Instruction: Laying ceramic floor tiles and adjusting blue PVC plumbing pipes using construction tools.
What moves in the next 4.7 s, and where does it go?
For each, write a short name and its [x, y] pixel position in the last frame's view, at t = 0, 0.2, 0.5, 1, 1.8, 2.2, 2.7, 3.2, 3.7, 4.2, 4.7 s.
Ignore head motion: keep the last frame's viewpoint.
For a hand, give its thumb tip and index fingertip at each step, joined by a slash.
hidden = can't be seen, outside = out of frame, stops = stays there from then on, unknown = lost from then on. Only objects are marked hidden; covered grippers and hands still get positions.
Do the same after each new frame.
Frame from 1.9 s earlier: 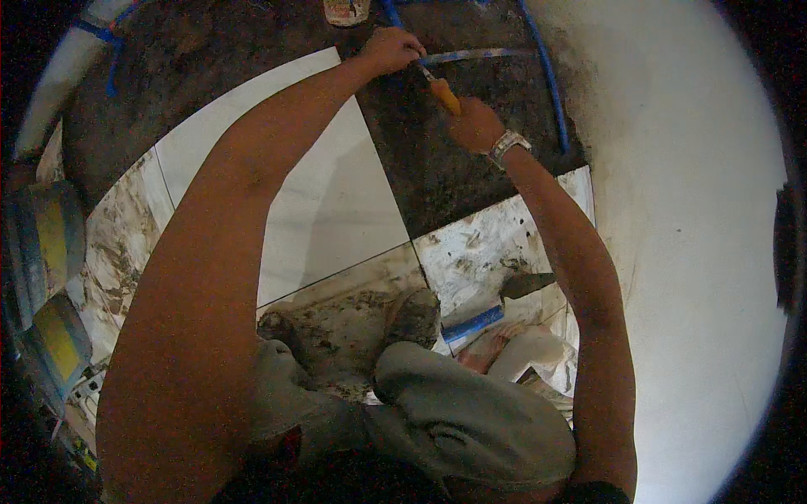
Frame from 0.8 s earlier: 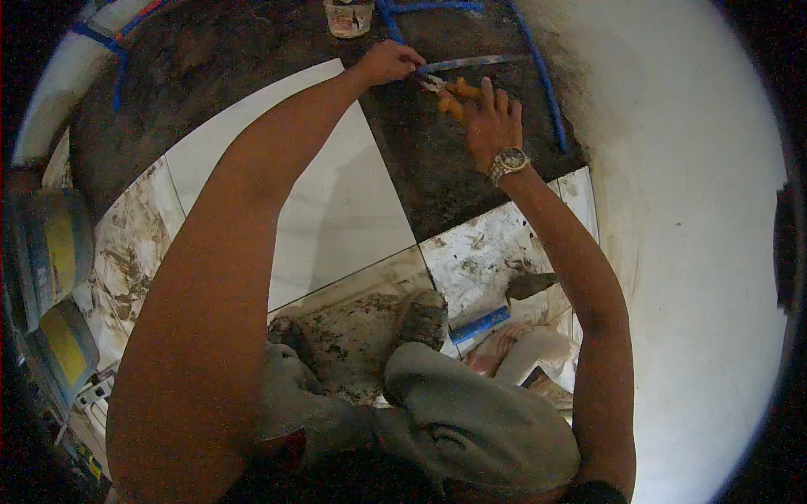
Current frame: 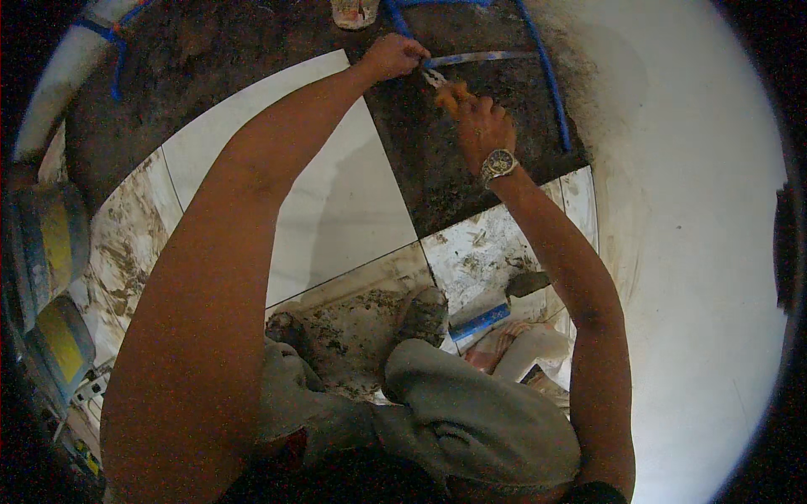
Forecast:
yellow-handled pliers: [448, 94] [446, 99] [437, 106] [444, 112] [466, 158] [459, 202] [388, 327] [364, 316] [349, 323] [181, 329] [152, 408]
left hand: [415, 63]/[427, 56] [416, 62]/[427, 57] [415, 62]/[425, 57] [413, 63]/[421, 58] [420, 80]/[419, 63] [417, 75]/[419, 62] [415, 62]/[416, 57] [409, 63]/[414, 58] [363, 210]/[406, 176] [205, 345]/[178, 317] [163, 405]/[153, 408]
right hand: [466, 117]/[466, 97] [461, 134]/[464, 108] [436, 135]/[440, 124] [442, 140]/[431, 131] [460, 193]/[453, 183] [454, 240]/[453, 229] [395, 354]/[373, 327] [378, 330]/[354, 311] [379, 334]/[345, 315] [318, 303]/[304, 285] [388, 254]/[398, 242]

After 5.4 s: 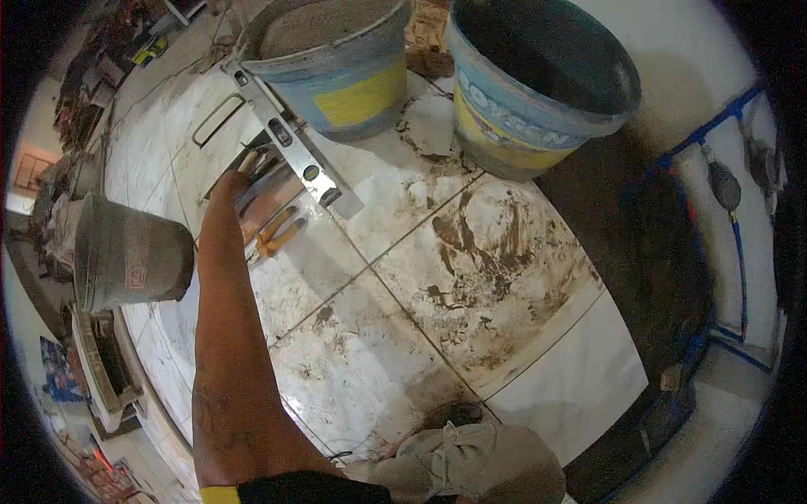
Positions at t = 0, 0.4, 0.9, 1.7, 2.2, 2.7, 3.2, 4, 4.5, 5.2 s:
black claw hammer: [260, 171] [254, 175] [197, 243] [613, 479] [628, 484] [626, 468] [627, 453] [625, 449] [624, 444] [633, 456]
small wooden-handled hammer: [250, 160] [245, 165] [202, 217] [649, 471] [633, 395] [640, 400] stops
left hand: [250, 180]/[241, 180] [244, 187]/[236, 183] [210, 224]/[206, 217] [625, 474]/[621, 467] [606, 385]/[626, 385] [639, 413]/[645, 409] [636, 412]/[638, 410] stops
right hand: [558, 457]/[559, 459] [554, 460]/[555, 463] [572, 497]/[574, 497] [596, 498]/[602, 485] [614, 492]/[612, 490] [614, 480]/[608, 482] [615, 468]/[609, 466] [616, 462]/[610, 462] [614, 457]/[606, 458] [619, 466]/[610, 464]

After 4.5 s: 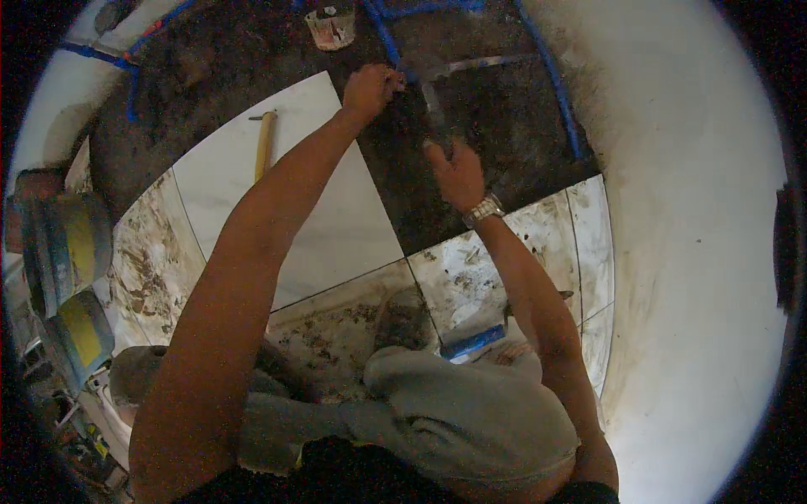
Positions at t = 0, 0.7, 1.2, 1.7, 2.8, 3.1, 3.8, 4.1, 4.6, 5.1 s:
black claw hammer: [435, 113] [460, 102] [464, 93] [451, 102] [501, 59] [439, 111] [509, 37] [440, 104] [432, 101] [449, 100]
left hand: [396, 85]/[398, 82] [398, 85]/[397, 81] [381, 95]/[386, 85] [377, 77]/[403, 63] stops
right hand: [431, 144]/[442, 151] [438, 143]/[449, 150] [445, 149]/[449, 165] [442, 150]/[446, 161] [453, 132]/[461, 148] [437, 143]/[448, 149] [456, 120]/[456, 128] [442, 137]/[447, 150] [435, 136]/[446, 145] [445, 147]/[451, 155]

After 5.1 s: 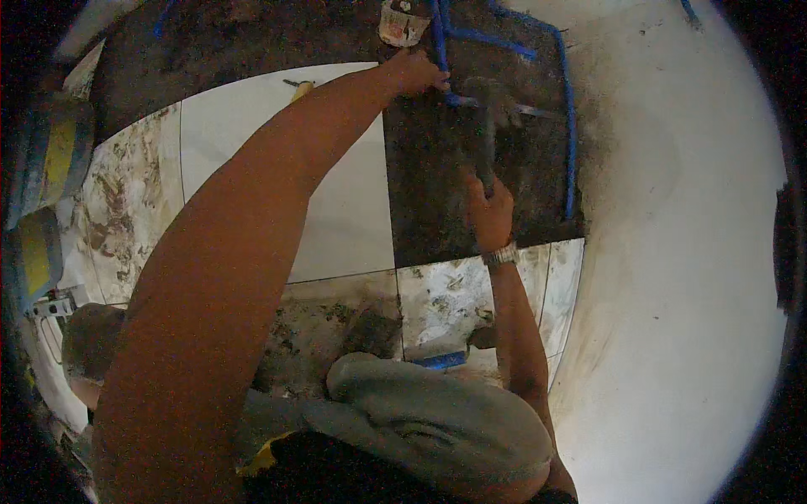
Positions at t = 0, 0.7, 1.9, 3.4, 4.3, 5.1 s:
black claw hammer: [485, 136] [619, 172] [468, 136] [478, 138] [602, 189] [514, 135]
left hand: [420, 81]/[445, 82] [422, 83]/[447, 82] [433, 80]/[447, 79] [429, 79]/[447, 76] [437, 83]/[450, 82] [429, 80]/[450, 75]
right hand: [467, 178]/[468, 186] [492, 163]/[495, 160] [456, 175]/[464, 175] [473, 183]/[478, 179] [502, 166]/[506, 164] [500, 167]/[506, 161]

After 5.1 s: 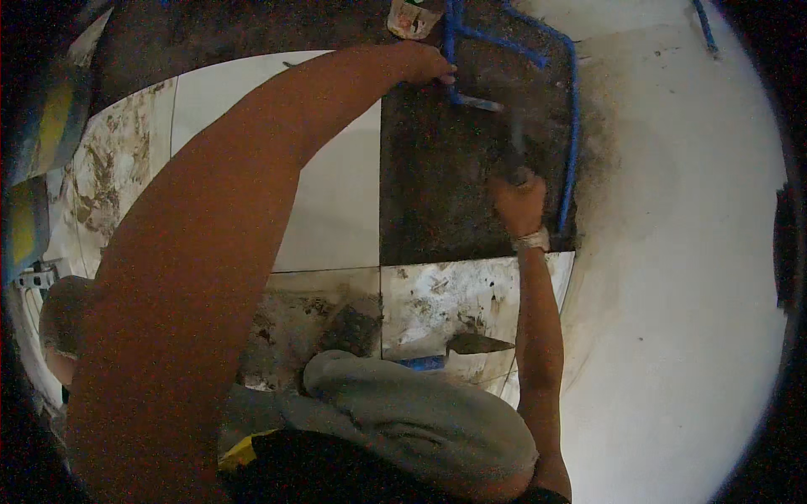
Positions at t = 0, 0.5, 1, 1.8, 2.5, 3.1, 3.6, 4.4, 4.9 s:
black claw hammer: [516, 141] [478, 136] [585, 124] [513, 146] [475, 133] [485, 138] [475, 153] [559, 129] [498, 138]
left hand: [433, 76]/[456, 73] [438, 73]/[448, 70] [438, 76]/[452, 74] [456, 78]/[450, 76] [439, 76]/[453, 78] [448, 75]/[456, 72] [441, 72]/[454, 72] [448, 77]/[459, 78] [445, 69]/[453, 70]
right hand: [498, 172]/[504, 167] [476, 182]/[487, 182] [525, 178]/[528, 174] [494, 172]/[503, 174] [476, 178]/[491, 170] [486, 191]/[495, 179] [475, 185]/[491, 179] [525, 170]/[531, 173] [490, 193]/[502, 175]

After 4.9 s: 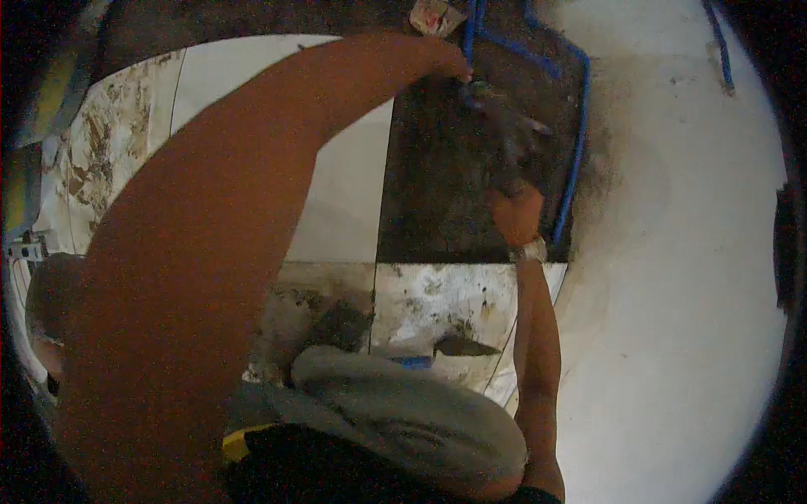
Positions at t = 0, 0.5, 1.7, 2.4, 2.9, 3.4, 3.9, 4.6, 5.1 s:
black claw hammer: [507, 145] [481, 154] [476, 153] [484, 147] [482, 157] [593, 193] [720, 251] [493, 145] [720, 267]
right hand: [493, 199]/[506, 182] [485, 195]/[497, 183] [481, 197]/[493, 191] [484, 194]/[496, 182] [490, 193]/[494, 187] [501, 194]/[505, 178] [592, 173]/[590, 176] [482, 186]/[491, 185] [621, 177]/[608, 193]

